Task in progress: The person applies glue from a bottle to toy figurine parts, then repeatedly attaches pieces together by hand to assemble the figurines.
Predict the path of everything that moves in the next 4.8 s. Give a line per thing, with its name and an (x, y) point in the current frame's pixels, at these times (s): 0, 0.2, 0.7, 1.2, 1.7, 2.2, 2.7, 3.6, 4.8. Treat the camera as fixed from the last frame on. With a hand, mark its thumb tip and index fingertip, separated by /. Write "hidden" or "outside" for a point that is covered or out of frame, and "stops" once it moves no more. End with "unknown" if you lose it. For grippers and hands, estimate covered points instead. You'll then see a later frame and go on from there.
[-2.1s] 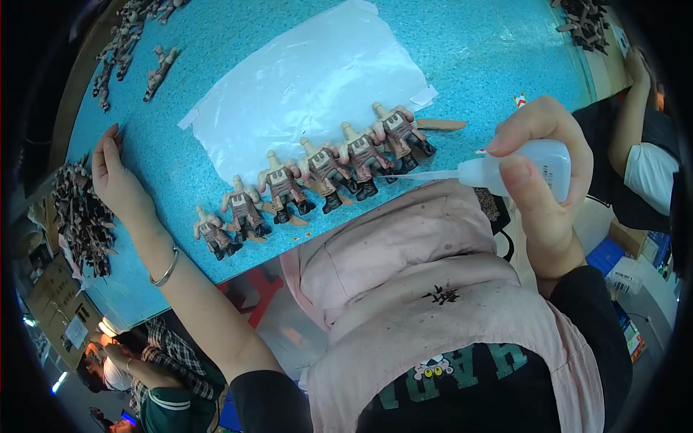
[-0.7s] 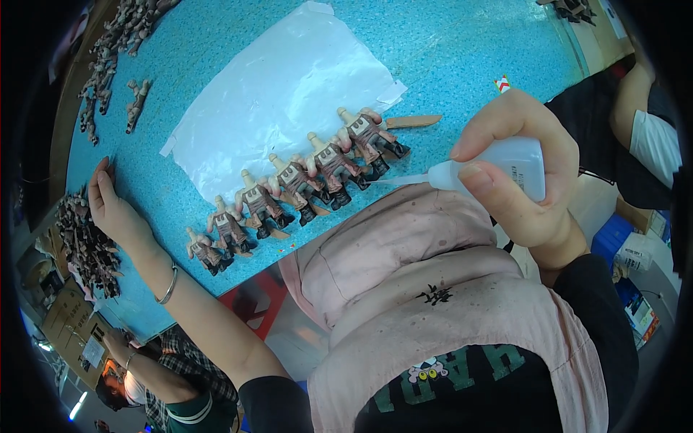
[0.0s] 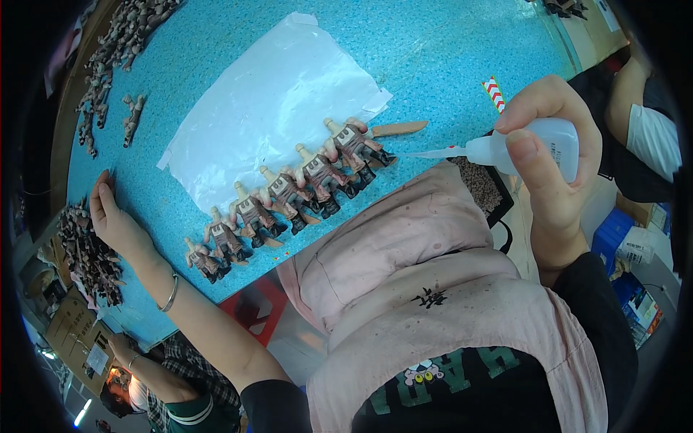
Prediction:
white glue bottle: (527, 150) (521, 152) (523, 152) (480, 179) (443, 176) (434, 185) (448, 141) hidden hidden
small thin figurine: (132, 118) (132, 118) (132, 118) (132, 118) (132, 118) (132, 118) (132, 118) (132, 118) (158, 50)
left hand: (100, 185)/(106, 172) (100, 185)/(105, 172) (100, 185)/(105, 172) (101, 186)/(105, 173) (100, 185)/(105, 171) (101, 186)/(106, 173) (106, 182)/(112, 171) (124, 155)/(129, 148) (124, 163)/(131, 155)
right hand: (510, 146)/(502, 125) (500, 149)/(495, 128) (503, 156)/(496, 133) (449, 202)/(442, 167) (406, 192)/(399, 172) (393, 203)/(387, 183) (422, 148)/(421, 125) unknown

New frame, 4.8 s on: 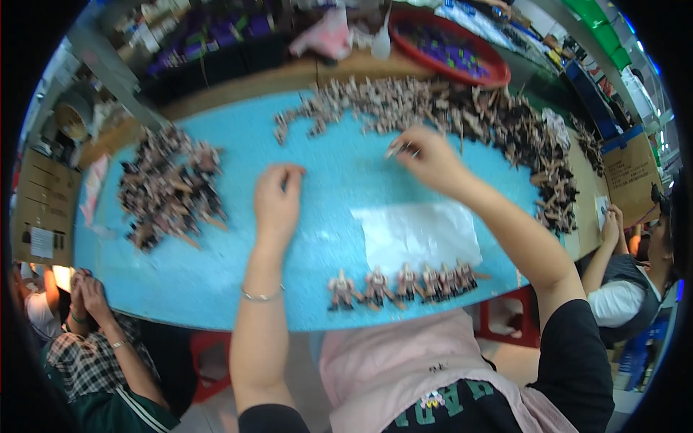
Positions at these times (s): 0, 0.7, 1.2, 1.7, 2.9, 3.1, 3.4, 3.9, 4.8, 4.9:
large aproned figurine: (342, 291) (342, 291) (342, 291) (339, 293) (396, 329) (396, 328) (396, 329) (395, 331) (412, 366) (412, 365)
small thin figurine: (403, 149) (442, 224) (464, 217) (482, 272) (395, 343) (395, 343) (394, 344) (393, 344) (400, 368) (397, 365)
left hand: (297, 172)/(300, 173) (292, 169)/(296, 167) (303, 197)/(306, 191) (328, 313)/(333, 277) (400, 357)/(390, 313) (400, 356)/(390, 314) (387, 347)/(389, 322) (378, 348)/(378, 332) (401, 376)/(394, 351) (405, 379)/(396, 346)
right hand: (400, 157)/(394, 149) (438, 228)/(434, 220) (461, 223)/(456, 217) (492, 259)/(466, 255) (405, 350)/(399, 334) (404, 350)/(399, 335) (403, 351)/(399, 335) (410, 350)/(409, 325) (417, 367)/(415, 370) (416, 368)/(415, 370)

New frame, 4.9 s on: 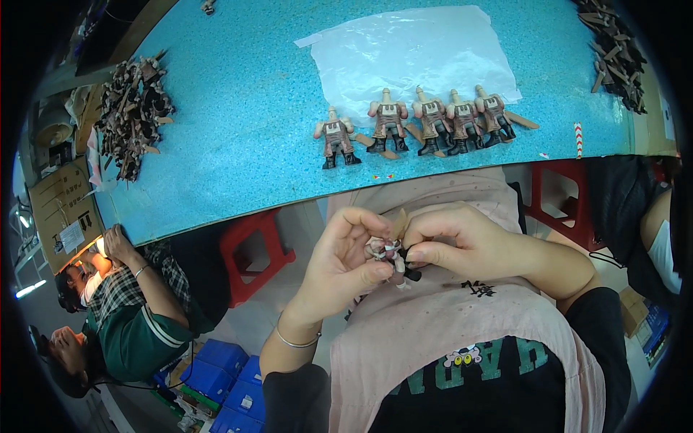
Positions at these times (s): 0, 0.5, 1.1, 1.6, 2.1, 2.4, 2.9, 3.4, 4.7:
large aproned figurine: (398, 258) (385, 242) (384, 242) (373, 222) (306, 197) (288, 202) (302, 209) (322, 203) (171, 139)
large aproned figurine: (337, 137) (337, 137) (337, 137) (337, 137) (337, 137) (337, 137) (337, 137) (337, 137) (311, 147)
small thin figurine: (384, 253) (393, 256) (391, 257) (387, 231) (318, 206) (297, 214) (317, 216) (336, 214) hidden
small thin figurine: hidden hidden hidden hidden outside outside outside (482, 41) (457, 40)
left hand: (390, 277)/(383, 225) (397, 290)/(387, 225) (408, 280)/(391, 231) (394, 254)/(379, 218) (327, 227)/(312, 191) (305, 225)/(294, 193) (323, 234)/(306, 198) (345, 233)/(325, 194) (313, 182)/(296, 135)
right hand: (411, 261)/(412, 262) (405, 268)/(398, 236) (405, 258)/(379, 224) (420, 232)/(395, 193) outside outside outside (485, 49)/(472, 29) (458, 46)/(438, 41)

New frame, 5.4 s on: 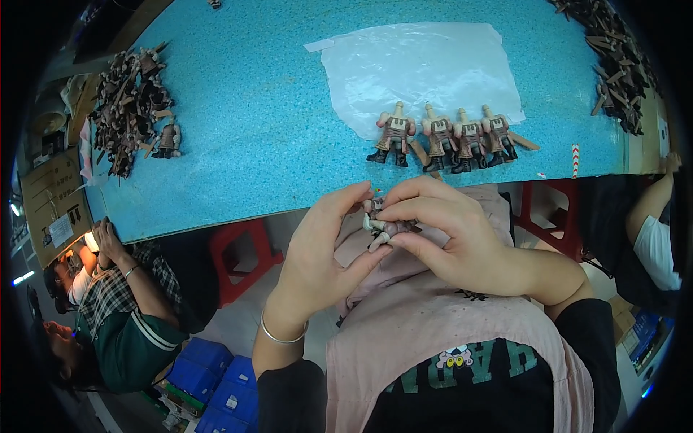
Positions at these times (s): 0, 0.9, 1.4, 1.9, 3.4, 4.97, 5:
large aproned figurine: (376, 210) (381, 208) (376, 219) (390, 261) (384, 238) (307, 212) (303, 215)
small thin figurine: (383, 229) (383, 231) (366, 240) (375, 261) (382, 257) (331, 222) (327, 221)
left hand: (384, 248)/(367, 183) (372, 228)/(374, 208) (353, 250)/(335, 223) (372, 253)/(365, 231) (409, 280)/(395, 235) (344, 247)/(329, 209) (343, 243)/(328, 204)
right hand: (399, 240)/(388, 219) (396, 242)/(389, 222) (408, 239)/(395, 193) (401, 255)/(405, 264) (401, 256)/(368, 215) outside outside

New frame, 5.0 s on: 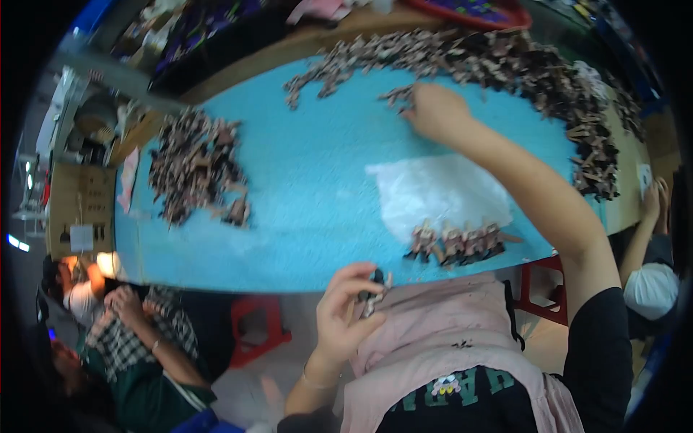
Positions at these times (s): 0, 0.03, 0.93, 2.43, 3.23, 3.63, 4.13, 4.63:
large aproned figurine: (370, 289) (367, 291) hidden (258, 219) stops
large aproned figurine: (422, 240) (422, 240) (422, 240) (398, 288) (387, 281) (406, 312) (406, 305) (402, 303)
small thin figurine: hidden hidden (456, 177) (401, 303) (380, 291) (394, 315) (397, 310) (405, 315)
small thin figurine: (409, 108) (407, 108) (429, 106) hidden hidden hidden hidden hidden
left hand: (385, 318)/(375, 291) (384, 315)/(374, 288) (251, 210)/(233, 184) (405, 319)/(391, 273) (373, 298)/(367, 285) (378, 313)/(380, 300) (400, 313)/(391, 301) (407, 335)/(405, 302)
right hand: (410, 117)/(419, 107) (410, 115)/(419, 104) (456, 182)/(450, 173) (412, 310)/(401, 294) (416, 295)/(415, 268) (416, 308)/(418, 318) (409, 319)/(413, 313) (411, 323)/(404, 288)

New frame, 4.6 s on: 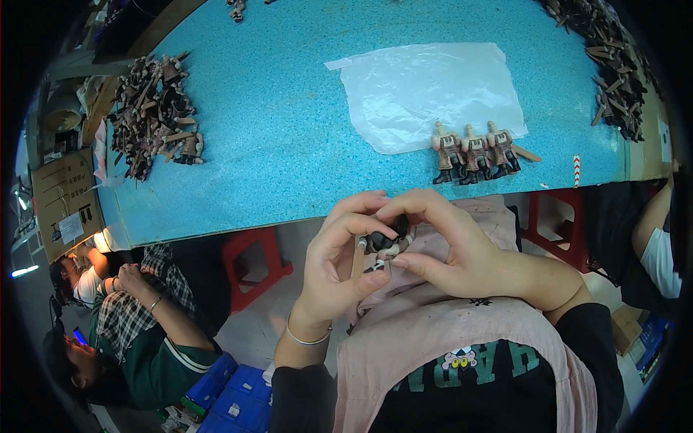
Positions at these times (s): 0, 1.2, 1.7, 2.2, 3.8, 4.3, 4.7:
large aproned figurine: (382, 238) (347, 223) (355, 221) (230, 159) (189, 145) stops
large aproned figurine: (446, 150) (446, 150) (446, 150) (446, 150) (401, 206) stops
small thin figurine: (390, 252) (355, 233) (363, 233) (237, 162) hidden hidden hidden
small thin figurine: hidden (441, 31) (459, 74) (491, 72) (404, 226) (404, 228) (399, 226)
left hand: (391, 281)/(390, 233) (354, 253)/(349, 218) (363, 255)/(356, 218) (241, 169)/(227, 155) (401, 242)/(390, 193) (391, 233)/(389, 203) (389, 224)/(383, 203)
right hand: (399, 262)/(387, 216) (438, 37)/(434, 24) (458, 80)/(452, 69) (488, 77)/(484, 69) (420, 236)/(407, 216) (420, 236)/(409, 218) (415, 234)/(405, 211)

